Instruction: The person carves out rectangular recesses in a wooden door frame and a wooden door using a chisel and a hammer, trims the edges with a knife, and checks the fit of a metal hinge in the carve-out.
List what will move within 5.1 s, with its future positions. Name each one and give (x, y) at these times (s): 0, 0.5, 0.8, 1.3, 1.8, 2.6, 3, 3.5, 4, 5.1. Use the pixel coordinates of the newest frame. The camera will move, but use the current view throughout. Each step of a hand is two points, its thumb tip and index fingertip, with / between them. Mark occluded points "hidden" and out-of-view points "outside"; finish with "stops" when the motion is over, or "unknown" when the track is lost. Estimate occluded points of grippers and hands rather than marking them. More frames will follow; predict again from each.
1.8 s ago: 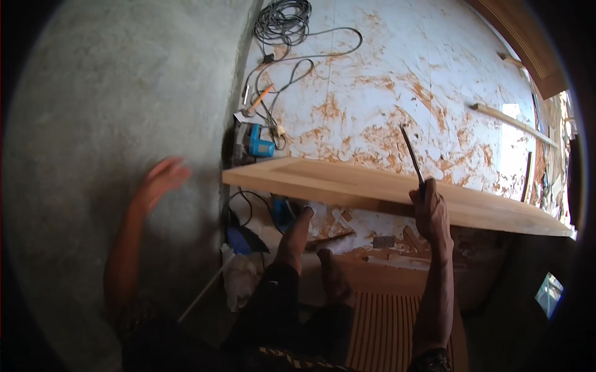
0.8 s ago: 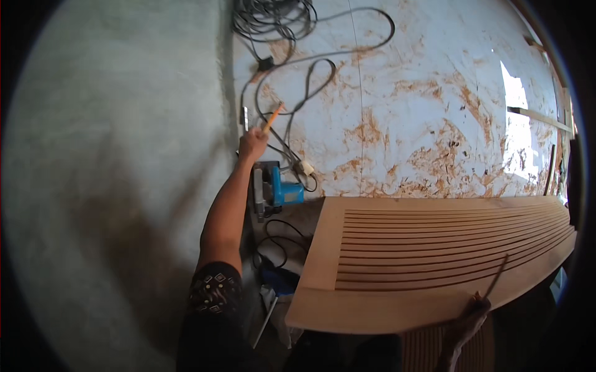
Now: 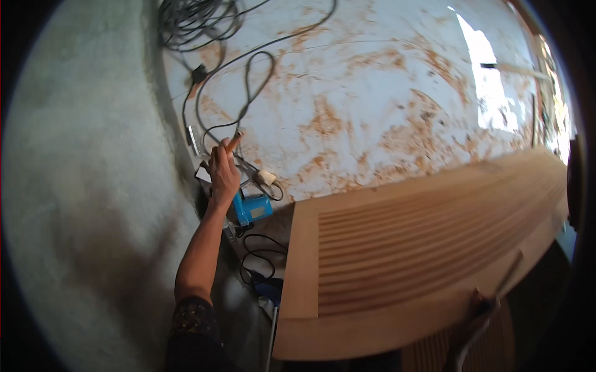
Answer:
claw hammer with orange handle: (232, 146) (352, 235) (373, 232) (417, 250) (451, 279) (480, 299) (491, 296) (473, 286) (471, 315) (521, 302)
chisel with blue handle: (501, 286) (477, 240) (478, 244) (493, 270) (505, 295) (456, 367) hidden hidden (473, 332) (491, 281)
slatted wooden door with hinge recess: (428, 251) (479, 229) (499, 227) (496, 247) stops
left hand: (226, 154)/(223, 141) (409, 281)/(430, 265) (458, 303)/(468, 294) (467, 315)/(477, 309) (475, 316)/(479, 298) outside/(442, 371) unknown
right hand: (486, 294)/(484, 290) (466, 258)/(477, 247) (476, 260)/(456, 249) (508, 276)/(491, 292) (495, 314)/(484, 309) (500, 318)/(491, 315) (511, 328)/(504, 327) (492, 333)/(487, 331) (483, 332)/(478, 330) (524, 305)/(525, 290)

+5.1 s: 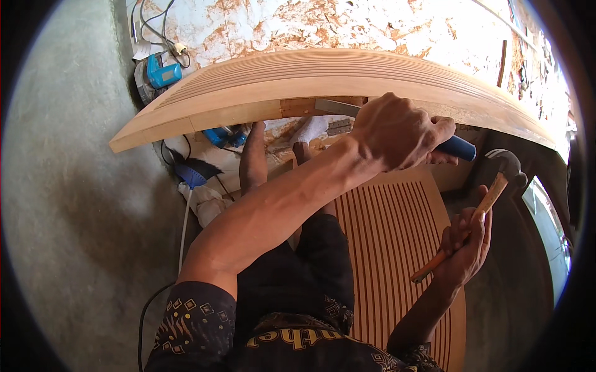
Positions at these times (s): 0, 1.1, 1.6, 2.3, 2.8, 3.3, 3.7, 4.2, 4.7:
claw hammer with orange handle: (479, 212) (470, 208) (476, 214) (447, 102) (450, 85) (451, 93) (446, 101) (459, 110) (468, 125)
chisel with blue handle: (396, 123) (391, 118) (395, 127) (286, 111) (278, 86) (274, 98) (267, 102) (134, 78) (138, 110)
slatted wooden door with hinge recess: (363, 79) (363, 79) (363, 79) (414, 76) (412, 64) (409, 62) (422, 72) (368, 61) (386, 72)
left hand: (450, 168)/(429, 129) (427, 125)/(425, 120) (427, 134)/(430, 132) (307, 120)/(308, 84) (291, 102)/(292, 68) (285, 111)/(286, 82) (279, 123)/(278, 87) (143, 77)/(133, 80) (152, 111)/(147, 120)
right hand: (484, 211)/(483, 188) (477, 208)/(483, 183) (481, 215)/(487, 190) (435, 101)/(445, 92) (441, 84)/(450, 80) (441, 91)/(450, 88) (440, 100)/(450, 96) (453, 90)/(469, 103) (460, 103)/(486, 125)

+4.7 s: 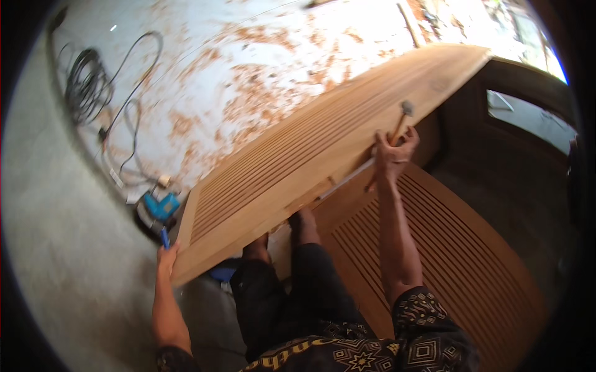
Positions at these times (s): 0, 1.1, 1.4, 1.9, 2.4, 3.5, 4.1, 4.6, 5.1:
claw hammer with orange handle: (394, 140) (392, 141) (394, 136) (404, 138) (402, 134) (398, 127) (404, 140) (408, 157) (425, 184)
chisel with blue handle: (167, 244) (153, 242) (155, 241) (182, 208) (226, 216) (209, 229) (225, 238) (241, 212) (334, 202)
slatted wooden door with hinge recess: (321, 144) (319, 142) (314, 139) (310, 141) (326, 137) (338, 125) (346, 132) (314, 154) (285, 170)
left hand: (178, 240)/(177, 248) (166, 237)/(163, 247) (164, 237)/(159, 244) (193, 201)/(186, 202) (245, 228)/(232, 203) (227, 235)/(223, 212) (239, 241)/(236, 220) (263, 218)/(245, 204) (362, 200)/(358, 193)
right hand: (380, 131)/(409, 127) (380, 134)/(402, 125) (380, 128)/(409, 120) (385, 127)/(406, 116) (380, 115)/(417, 124) (385, 116)/(417, 117) (389, 129)/(417, 130) (404, 145)/(411, 139) (428, 170)/(426, 156)

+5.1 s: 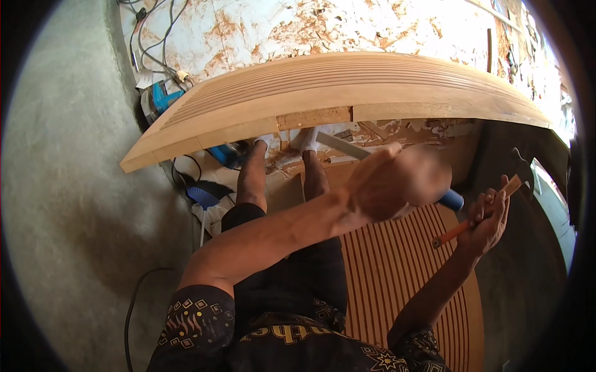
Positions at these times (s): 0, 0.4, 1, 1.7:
claw hammer with orange handle: (490, 206) (498, 208) (489, 213) (474, 207)
chisel with blue handle: (391, 169) (387, 142) (389, 137) (395, 125)
left hand: (431, 185)/(428, 172) (424, 153)/(423, 148) (427, 143)/(415, 144) (429, 126)/(421, 128)
right hand: (503, 193)/(502, 176) (508, 193)/(507, 174) (497, 211)/(505, 185) (479, 205)/(491, 179)

